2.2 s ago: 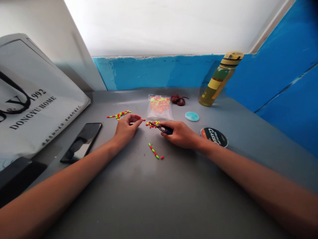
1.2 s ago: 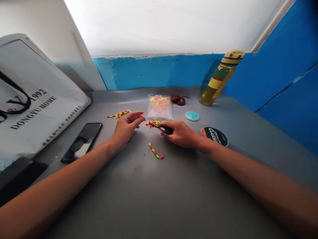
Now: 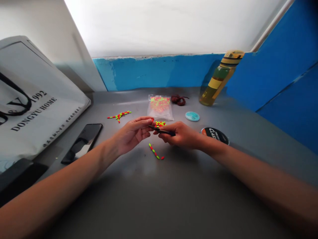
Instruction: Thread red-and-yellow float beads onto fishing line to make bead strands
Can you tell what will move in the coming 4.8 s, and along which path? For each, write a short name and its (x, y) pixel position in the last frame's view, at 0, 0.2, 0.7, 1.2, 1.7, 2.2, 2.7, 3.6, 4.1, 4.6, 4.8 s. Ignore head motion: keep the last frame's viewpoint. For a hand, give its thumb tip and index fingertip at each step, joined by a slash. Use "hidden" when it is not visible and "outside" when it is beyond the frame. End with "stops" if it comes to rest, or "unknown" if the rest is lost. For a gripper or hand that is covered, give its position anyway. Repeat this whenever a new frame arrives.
blue-handled pliers: (164, 131) (164, 132) (164, 132) (162, 132) (162, 133) (163, 133) (166, 135) (168, 140) stops
red-and-yellow bead strand on fishing line: (155, 153) (155, 153) (155, 153) (155, 153) (155, 153) (155, 153) (153, 151) (155, 153) (156, 153) (165, 155) (168, 153)
left hand: (152, 121)/(152, 120) (152, 121)/(152, 119) (150, 117)/(152, 120) (152, 120)/(154, 124) (153, 124)/(155, 126) (152, 124)/(153, 126) (157, 120)/(157, 125) (155, 116)/(155, 120) (155, 118)/(158, 121) (155, 120)/(154, 127) (158, 125)/(156, 129)
right hand: (159, 136)/(153, 137) (159, 137)/(153, 137) (159, 137)/(153, 138) (158, 137)/(152, 139) (158, 139)/(150, 137) (158, 138)/(150, 135) (157, 138)/(160, 127) (154, 139)/(147, 134) (156, 140)/(146, 122) (156, 133)/(153, 137) (156, 132)/(155, 137)

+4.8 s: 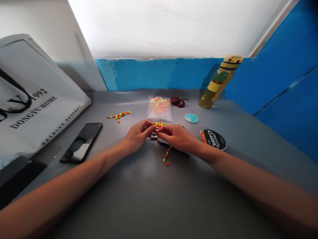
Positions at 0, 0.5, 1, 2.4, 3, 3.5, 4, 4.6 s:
blue-handled pliers: (166, 142) (166, 142) (166, 142) (166, 142) (163, 136) (179, 122) (171, 118) (165, 128)
red-and-yellow bead strand on fishing line: (167, 155) (168, 153) (167, 153) (165, 154) (156, 153) stops
left hand: (157, 127)/(155, 130) (158, 131)/(157, 134) (159, 134)/(157, 135) (148, 122)/(149, 122) (147, 126)/(146, 125) (145, 125)/(144, 123) (151, 132)/(150, 131) (150, 125)/(152, 124)
right hand: (156, 134)/(154, 138) (160, 137)/(159, 138) (160, 138)/(159, 138) (152, 142)/(152, 146) (166, 147)/(169, 147) (174, 126)/(176, 116) (169, 122)/(166, 130) (165, 133)/(161, 127)

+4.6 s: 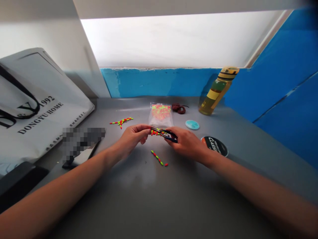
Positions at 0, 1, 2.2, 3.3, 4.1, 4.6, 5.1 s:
blue-handled pliers: (166, 134) (166, 135) (165, 134) (172, 125) (171, 130) (169, 142) (170, 143)
red-and-yellow bead strand on fishing line: (159, 159) (159, 159) (159, 159) (159, 159) (158, 153) (156, 142) (157, 143)
left hand: (153, 131)/(154, 130) (153, 130)/(153, 131) (152, 129)/(152, 137) (161, 147)/(163, 148) (164, 138)/(172, 139) (153, 125)/(161, 126) (150, 123)/(160, 123)
right hand: (167, 140)/(162, 133) (168, 140)/(161, 132) (165, 137)/(162, 138) (168, 129)/(172, 134) (170, 137)/(172, 127) (170, 149)/(167, 137) (168, 151)/(160, 142)

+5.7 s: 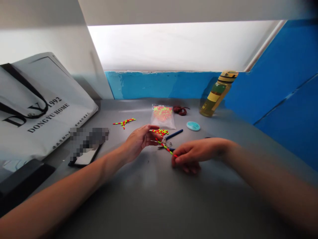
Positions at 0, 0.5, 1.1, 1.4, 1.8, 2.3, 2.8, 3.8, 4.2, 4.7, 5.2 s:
red-and-yellow bead strand on fishing line: (167, 149) (161, 147) (155, 147) (156, 143) (160, 145) (162, 143) (161, 144) (148, 145) stops
left hand: (150, 125)/(160, 128) (151, 125)/(157, 129) (147, 123)/(152, 126) (150, 130)/(150, 134) (160, 143)/(163, 133) (164, 145)/(164, 144) (162, 140)/(161, 144) (160, 137)/(159, 142) (159, 137)/(158, 141) stops
right hand: (174, 165)/(176, 168) (181, 158)/(171, 150) (159, 156)/(163, 160) (164, 143)/(162, 150) (165, 139)/(163, 150) (166, 139)/(171, 145) (167, 143)/(168, 147) (175, 150)/(165, 147) (173, 144)/(161, 146) (175, 148)/(164, 149) (178, 149)/(162, 146)

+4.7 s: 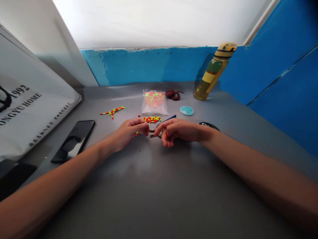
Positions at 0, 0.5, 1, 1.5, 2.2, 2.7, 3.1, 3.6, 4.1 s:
red-and-yellow bead strand on fishing line: (137, 133) (136, 133) (137, 133) (136, 134) (152, 130) (155, 129) (159, 132) (164, 137) (165, 136)
right hand: (166, 135)/(155, 137) (169, 136)/(153, 134) (159, 119)/(152, 131) (159, 113)/(152, 123) (152, 129)/(151, 132) (157, 129)/(160, 132) (159, 133)/(162, 136) (165, 139)/(167, 142) (166, 138)/(169, 141)

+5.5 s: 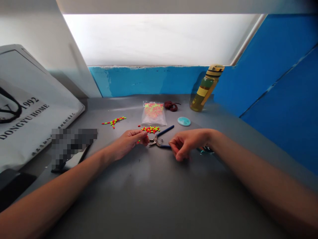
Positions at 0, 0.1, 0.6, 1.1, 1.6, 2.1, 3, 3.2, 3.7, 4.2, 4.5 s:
red-and-yellow bead strand on fishing line: hidden hidden (169, 150) (169, 150) (169, 150) (169, 150) (171, 154) (171, 154) (169, 152) (176, 154) (180, 156)
left hand: (149, 133)/(149, 142) (149, 133)/(149, 142) (150, 137)/(150, 143) (151, 139)/(151, 146) (151, 142)/(154, 139) (148, 137)/(148, 136) (143, 130)/(144, 130) stops
right hand: (178, 162)/(179, 154) (179, 164)/(180, 154) (158, 125)/(157, 133) (153, 143)/(148, 143) (152, 137)/(154, 142) (154, 138)/(156, 142) (166, 153)/(168, 155) (169, 154)/(172, 155) (170, 155)/(168, 156) (168, 153)/(172, 156) (171, 156)/(173, 159)

